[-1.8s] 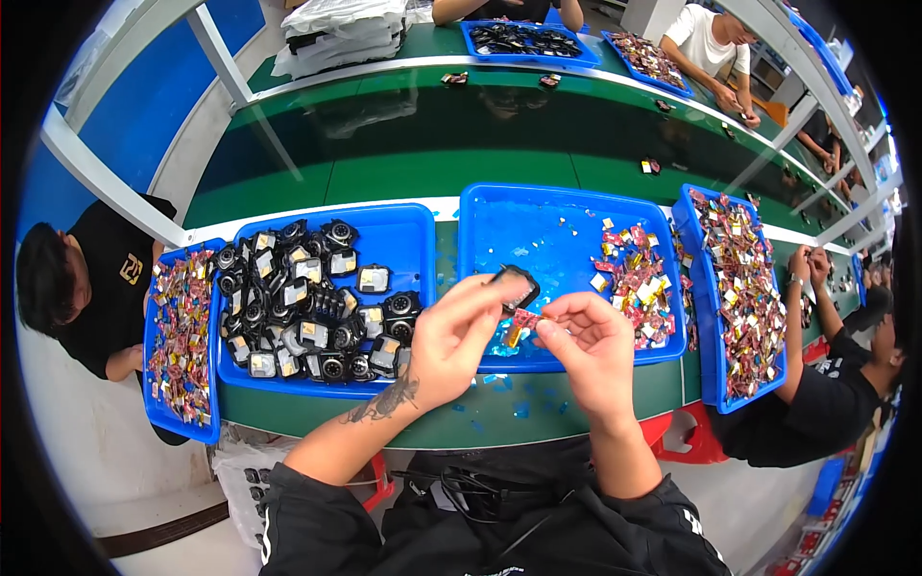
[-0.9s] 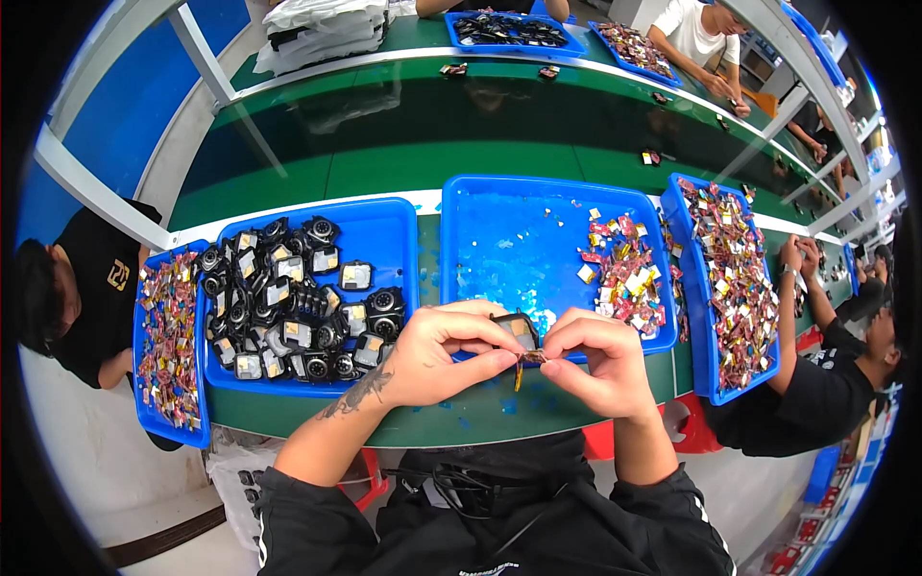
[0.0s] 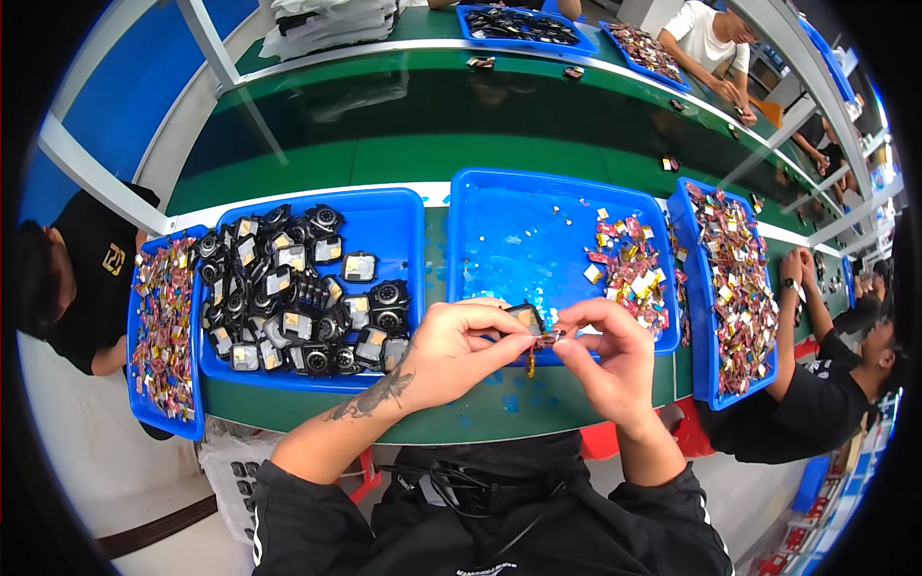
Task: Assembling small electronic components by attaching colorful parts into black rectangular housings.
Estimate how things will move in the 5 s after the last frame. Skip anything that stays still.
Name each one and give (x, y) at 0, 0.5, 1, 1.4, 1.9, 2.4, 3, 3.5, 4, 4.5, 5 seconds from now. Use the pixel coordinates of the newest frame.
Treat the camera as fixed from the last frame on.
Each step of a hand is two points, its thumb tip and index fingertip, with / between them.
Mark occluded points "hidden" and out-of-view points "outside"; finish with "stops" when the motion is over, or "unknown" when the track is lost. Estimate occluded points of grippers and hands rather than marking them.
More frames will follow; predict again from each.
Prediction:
black rectangular housing: (521, 320) (524, 306) (531, 309) (506, 296) (531, 149) (591, 147) stops
red circuit board with battery: (546, 338) (539, 327) (542, 327) (529, 311) hidden hidden hidden hidden hidden hidden hidden
black rectangular housing: (360, 266) (360, 266) (360, 266) (360, 266) (426, 270) (493, 275) (484, 280) (501, 302) (496, 296) (492, 293) (490, 277)
red circuit board with battery: hidden hidden hidden hidden hidden hidden (611, 234) (563, 301) (538, 322) (534, 328) (534, 293)
left hand: (521, 342)/(529, 333) (513, 324)/(527, 286) (518, 328)/(515, 282) (517, 322)/(497, 265) (370, 266)/(372, 246) (507, 290)/(513, 265) (486, 277)/(483, 249) (514, 322)/(547, 309) (525, 340)/(522, 328) (525, 338)/(527, 323) (517, 310)/(524, 290)
right hand: (553, 344)/(562, 320) (549, 326)/(569, 306) (548, 322)/(565, 294) (533, 307)/(538, 266) (532, 150)/(546, 139) (520, 272)/(522, 275) (616, 242)/(619, 228) (572, 293)/(570, 273) (549, 317)/(547, 297) (536, 297)/(537, 303) (535, 303)/(538, 292)

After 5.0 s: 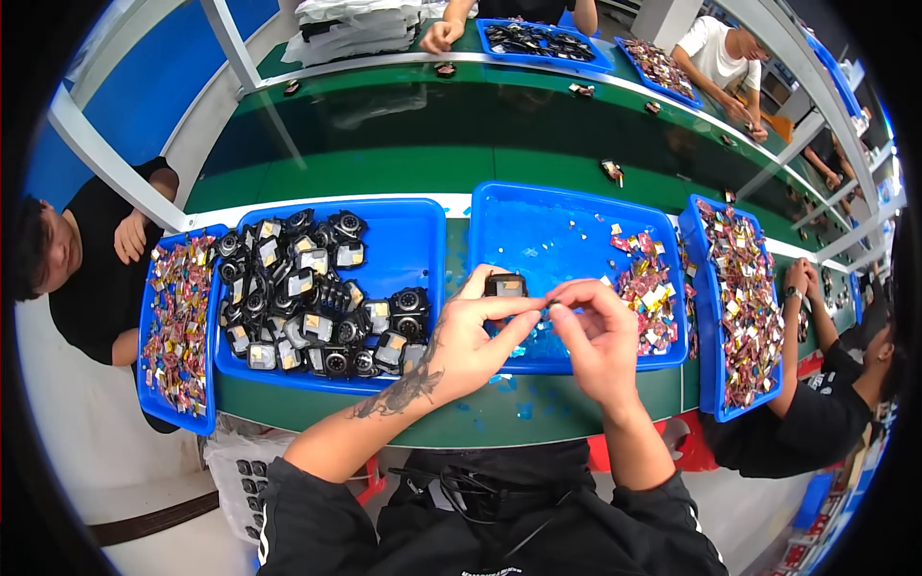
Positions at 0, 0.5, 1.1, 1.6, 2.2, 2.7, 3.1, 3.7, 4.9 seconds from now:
black rectangular housing: (506, 288) (524, 286) (535, 294) (534, 290) (530, 318) (539, 316) (540, 309) (528, 308) (600, 173)
red circuit board with battery: (547, 304) (521, 301) (529, 316) (544, 323) (544, 343) (553, 327) (545, 322) (537, 320) hidden
left hand: (531, 320)/(538, 301) (519, 312)/(531, 266) (524, 321)/(540, 278) (507, 300)/(517, 256) (521, 339)/(549, 321) (536, 341)/(544, 323) (537, 336)/(543, 286) (536, 328)/(520, 281) (412, 325)/(399, 290)
right hand: (549, 313)/(551, 303) (536, 303)/(540, 293) (537, 312)/(553, 306) (542, 343)/(559, 320) (561, 337)/(563, 328) (553, 333)/(568, 311) (555, 324)/(577, 299) (547, 324)/(560, 286) (557, 213)/(560, 198)

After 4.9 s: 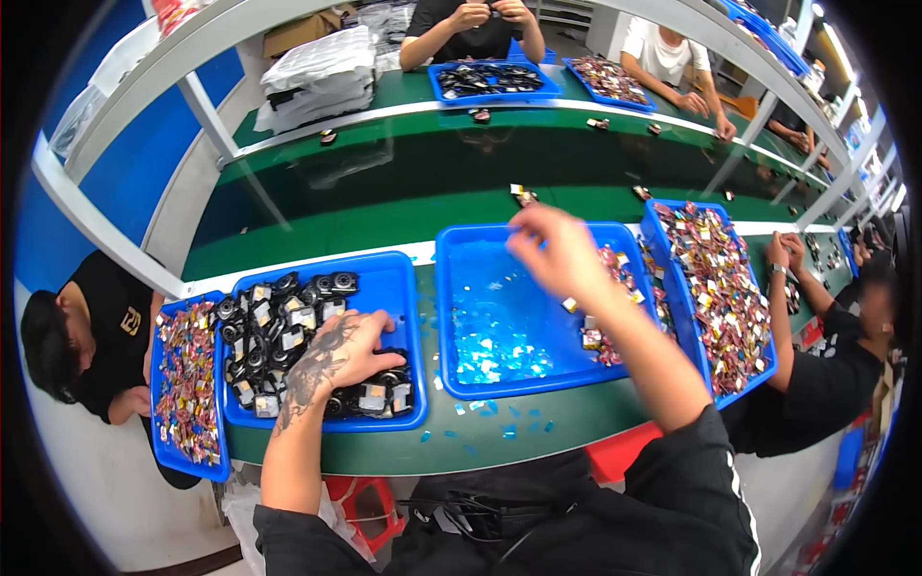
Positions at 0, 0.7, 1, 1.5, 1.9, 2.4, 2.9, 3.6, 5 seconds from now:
black rectangular housing: hidden hidden hidden (516, 376) (475, 336) (472, 317) (477, 345) (471, 341) (486, 344)
red circuit board with battery: hidden hidden hidden hidden (583, 259) (556, 320) (513, 360) (507, 352) (490, 367)
black rectangular housing: hidden (355, 296) (377, 315) (388, 303) stops
left hand: (398, 363)/(384, 333) (366, 318)/(351, 300) (369, 331)/(369, 316) (507, 396)/(519, 353) (483, 330)/(487, 313) (509, 354)/(509, 322) (503, 378)/(504, 363) (496, 362)/(495, 358) (480, 344)/(484, 325)
right hand: (515, 244)/(516, 230) outside (457, 571)/outside (520, 378)/(512, 365) (583, 285)/(589, 267) (553, 323)/(554, 313) (516, 354)/(515, 361) (515, 360)/(504, 341) (503, 361)/(496, 342)

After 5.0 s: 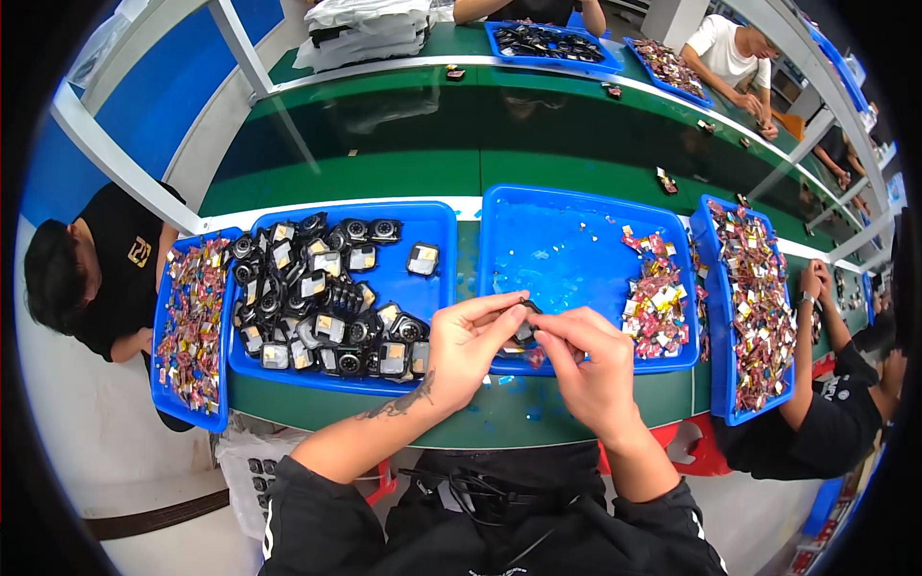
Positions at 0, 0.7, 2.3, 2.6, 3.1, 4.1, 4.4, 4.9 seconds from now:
black rectangular housing: (524, 317) (550, 312) (544, 323) (543, 320) (548, 317) (336, 331) (326, 339) (341, 343)
red circuit board with battery: (527, 343) (537, 336) (549, 339) (549, 339) (546, 337) (545, 305) (546, 307) (539, 311)
left hand: (519, 316)/(524, 296) (527, 347)/(534, 306) (531, 351)/(543, 326) (529, 349)/(540, 312) (532, 351)/(545, 321) (521, 313)/(525, 275) (520, 312)/(527, 276) (518, 311)/(530, 281)
right hand: (542, 339)/(538, 317) (540, 333)/(548, 327) (556, 349)/(572, 326) (559, 345)/(583, 320) (553, 343)/(586, 314) (548, 316)/(568, 273) (551, 315)/(567, 263) (549, 315)/(569, 236)

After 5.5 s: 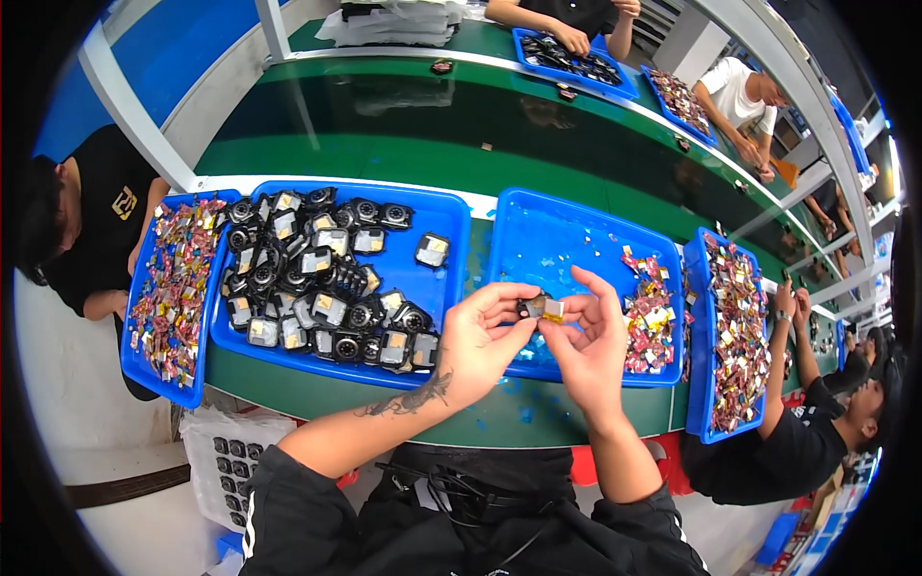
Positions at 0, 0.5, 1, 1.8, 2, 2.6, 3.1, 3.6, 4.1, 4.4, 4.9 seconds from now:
black rectangular housing: (534, 307) (581, 178) (654, 182) stops
black rectangular housing: (432, 251) (432, 251) (510, 250) (504, 264) (538, 301) (531, 312) (531, 303) (528, 292) (545, 295) (559, 306) (566, 309)
red circuit board with battery: hidden hidden hidden (655, 301) (602, 354) (558, 336) (557, 323) (551, 324) (559, 338) (554, 322) (558, 326)
left hand: (533, 321)/(535, 288) (426, 263)/(421, 242) (514, 243)/(512, 238) (526, 306)/(542, 287) (557, 350)/(576, 316) (556, 350)/(555, 336) (546, 340)/(549, 329) (546, 319)/(547, 317) (537, 313)/(546, 267) (547, 327)/(559, 287) (548, 336)/(564, 296)
right hand: (545, 322)/(579, 266) (566, 185)/(580, 167) (637, 302)/(641, 293) (656, 311)/(654, 294) (625, 340)/(611, 314) (566, 338)/(575, 328) (560, 325)/(570, 321) (577, 327)/(576, 291) (573, 330)/(572, 316) (565, 324)/(571, 316) (563, 327)/(577, 328)

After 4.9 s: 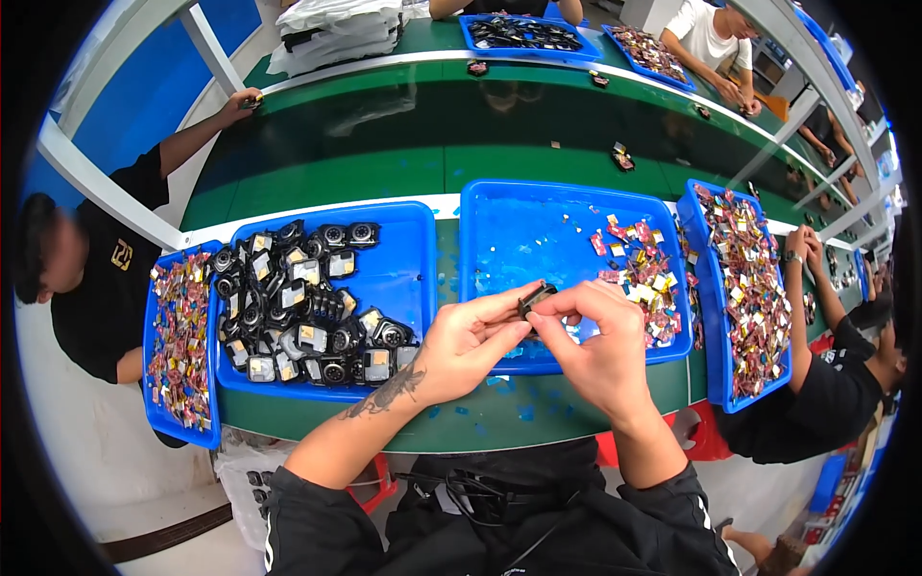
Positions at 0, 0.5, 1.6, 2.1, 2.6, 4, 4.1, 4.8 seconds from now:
black rectangular housing: (536, 298) (534, 292) (537, 310) (530, 312) (534, 157) (568, 155) stops
red circuit board with battery: (530, 317) (539, 316) (550, 329) (543, 328) hidden hidden hidden hidden
black rectangular housing: hidden hidden hidden hidden hidden (489, 282) (485, 285) (501, 301)
red circuit board with battery: hidden hidden hidden hidden hidden (550, 294) (535, 304) (541, 334)
left hand: (524, 328)/(536, 283) (513, 311)/(530, 274) (531, 337)/(546, 304) (529, 332)/(535, 281) (361, 248)/(360, 225) (528, 323)/(538, 291) (529, 322)/(535, 298) (531, 339)/(530, 326)
right hand: (537, 316)/(551, 316) (553, 327)/(559, 311) (544, 335)/(569, 316) (538, 328)/(564, 290) (534, 168)/(548, 147) (560, 302)/(562, 266) (546, 308)/(554, 268) (546, 326)/(546, 327)

